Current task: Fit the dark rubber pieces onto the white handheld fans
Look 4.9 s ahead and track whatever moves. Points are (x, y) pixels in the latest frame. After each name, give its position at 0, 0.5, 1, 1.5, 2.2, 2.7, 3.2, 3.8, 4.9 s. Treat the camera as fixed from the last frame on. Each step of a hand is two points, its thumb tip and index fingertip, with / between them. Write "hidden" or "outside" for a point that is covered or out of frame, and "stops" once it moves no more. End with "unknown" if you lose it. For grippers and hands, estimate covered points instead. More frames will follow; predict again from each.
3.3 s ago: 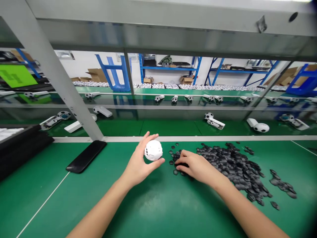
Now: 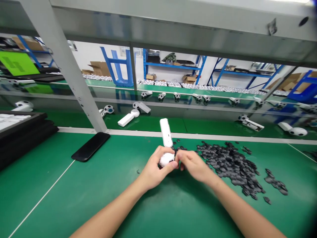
white handheld fan: (167, 144) (163, 140) (159, 134) (171, 147) (177, 146) (177, 130) (172, 112) (181, 119) (181, 119)
white handheld fan: (128, 118) (128, 118) (128, 118) (128, 118) (128, 118) (128, 118) (128, 118) (217, 105) (158, 156)
left hand: (176, 163)/(174, 155) (162, 149)/(161, 146) (164, 153)/(156, 136) (170, 167)/(172, 150) (170, 167)/(173, 150) (162, 139)/(159, 139) (161, 118)/(158, 115) (176, 120)/(173, 115) (158, 139)/(164, 147)
right hand: (177, 154)/(178, 163) (191, 166)/(190, 167) (186, 164)/(188, 168) (172, 163)/(174, 167) (171, 160)/(176, 164) (183, 145)/(179, 154) (176, 166)/(175, 165) (175, 167)/(173, 163) (175, 156)/(170, 159)

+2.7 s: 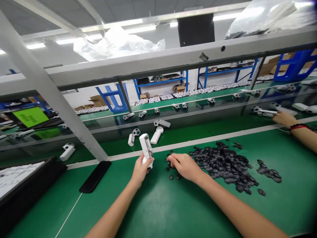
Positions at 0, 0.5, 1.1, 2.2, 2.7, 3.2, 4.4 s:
white handheld fan: (147, 150) (154, 132) (159, 136) stops
white handheld fan: (157, 135) (157, 135) (161, 129) (163, 178) (161, 164) (170, 172) (173, 168)
left hand: (154, 156)/(153, 155) (154, 135)/(151, 132) (167, 134)/(163, 129) (146, 157)/(155, 163) (153, 170)/(149, 153) (159, 182)/(158, 162) (172, 180)/(161, 162)
right hand: (170, 157)/(170, 166) (170, 177)/(170, 177) (169, 180)/(168, 176) (166, 169)/(163, 173) (165, 168)/(163, 171) (163, 174)/(168, 177) (162, 177)/(165, 168)

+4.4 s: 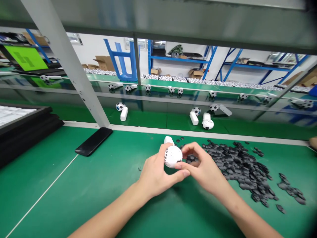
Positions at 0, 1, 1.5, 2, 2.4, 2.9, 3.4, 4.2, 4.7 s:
white handheld fan: (172, 153) (173, 156) (165, 148) (163, 144) (166, 143) (168, 145) (168, 146) (163, 143) (163, 141)
dark rubber piece: (179, 162) (182, 167) (171, 154) (171, 155) hidden hidden hidden hidden hidden
left hand: (188, 172)/(174, 147) (180, 167)/(174, 153) (169, 152)/(168, 143) (171, 156)/(166, 143) (172, 168)/(172, 152) (180, 173)/(177, 159) (178, 165)/(174, 158) (172, 157)/(172, 149) (171, 159)/(157, 132)
right hand: (176, 165)/(180, 155) (194, 145)/(184, 143) (191, 154)/(188, 152) (189, 147)/(190, 150) (177, 161)/(179, 163) (172, 167)/(179, 169) (178, 159)/(177, 160) (199, 158)/(198, 158) (180, 166)/(177, 165)

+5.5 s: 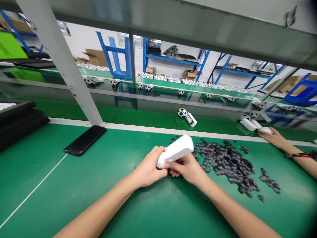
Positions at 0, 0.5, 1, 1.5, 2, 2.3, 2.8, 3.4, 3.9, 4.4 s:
white handheld fan: (174, 152) (160, 142) (156, 140) (156, 137) (149, 142) (148, 145) (156, 151) (169, 151) (151, 146) (144, 144)
left hand: (165, 170)/(171, 159) (165, 154)/(164, 149) (164, 150)/(162, 147) (162, 150)/(162, 145) (155, 141)/(150, 137) (154, 161)/(151, 139) (157, 147)/(151, 137) (180, 172)/(170, 139) (161, 145)/(154, 132) (148, 135)/(146, 130)
right hand: (166, 166)/(168, 166) (186, 147)/(185, 152) (191, 152)/(192, 152) (192, 145)/(193, 149) (167, 164)/(169, 167) (166, 167)/(168, 169) (171, 167)/(171, 169) (171, 162)/(180, 166) (189, 146)/(186, 152) (183, 156)/(183, 157)

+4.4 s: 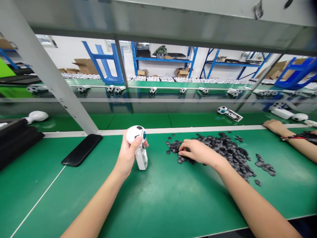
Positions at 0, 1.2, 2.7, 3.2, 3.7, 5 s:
white handheld fan: (138, 145) (148, 174) (143, 177) hidden (154, 111) (200, 115)
left hand: (141, 136)/(139, 131) (160, 145)/(160, 145) (160, 150)/(162, 149) (164, 157)/(166, 152) (152, 104)/(140, 99) (163, 154)/(169, 145)
right hand: (180, 152)/(180, 153) (164, 160)/(167, 163) (163, 160)/(159, 142) (167, 161)/(162, 139) (161, 170)/(155, 152) (181, 141)/(177, 142)

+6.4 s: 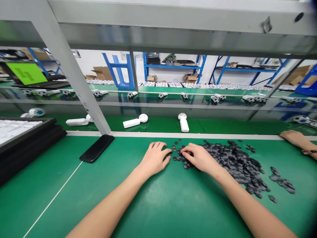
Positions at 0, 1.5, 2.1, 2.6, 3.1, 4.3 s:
white handheld fan: (80, 121) (80, 121) (80, 121) (80, 121) (127, 121) (157, 178)
dark rubber piece: hidden hidden (175, 159) (172, 163) (170, 163) (183, 150)
left hand: (170, 157)/(172, 152) (165, 154)/(172, 151) (164, 149)/(165, 151) (162, 150)/(165, 150) (142, 128)/(141, 120) (180, 158)/(173, 150)
right hand: (184, 152)/(181, 154) (181, 158)/(179, 160) (178, 161)/(172, 159) (174, 164)/(172, 165) (173, 165)/(172, 167) (183, 150)/(184, 154)

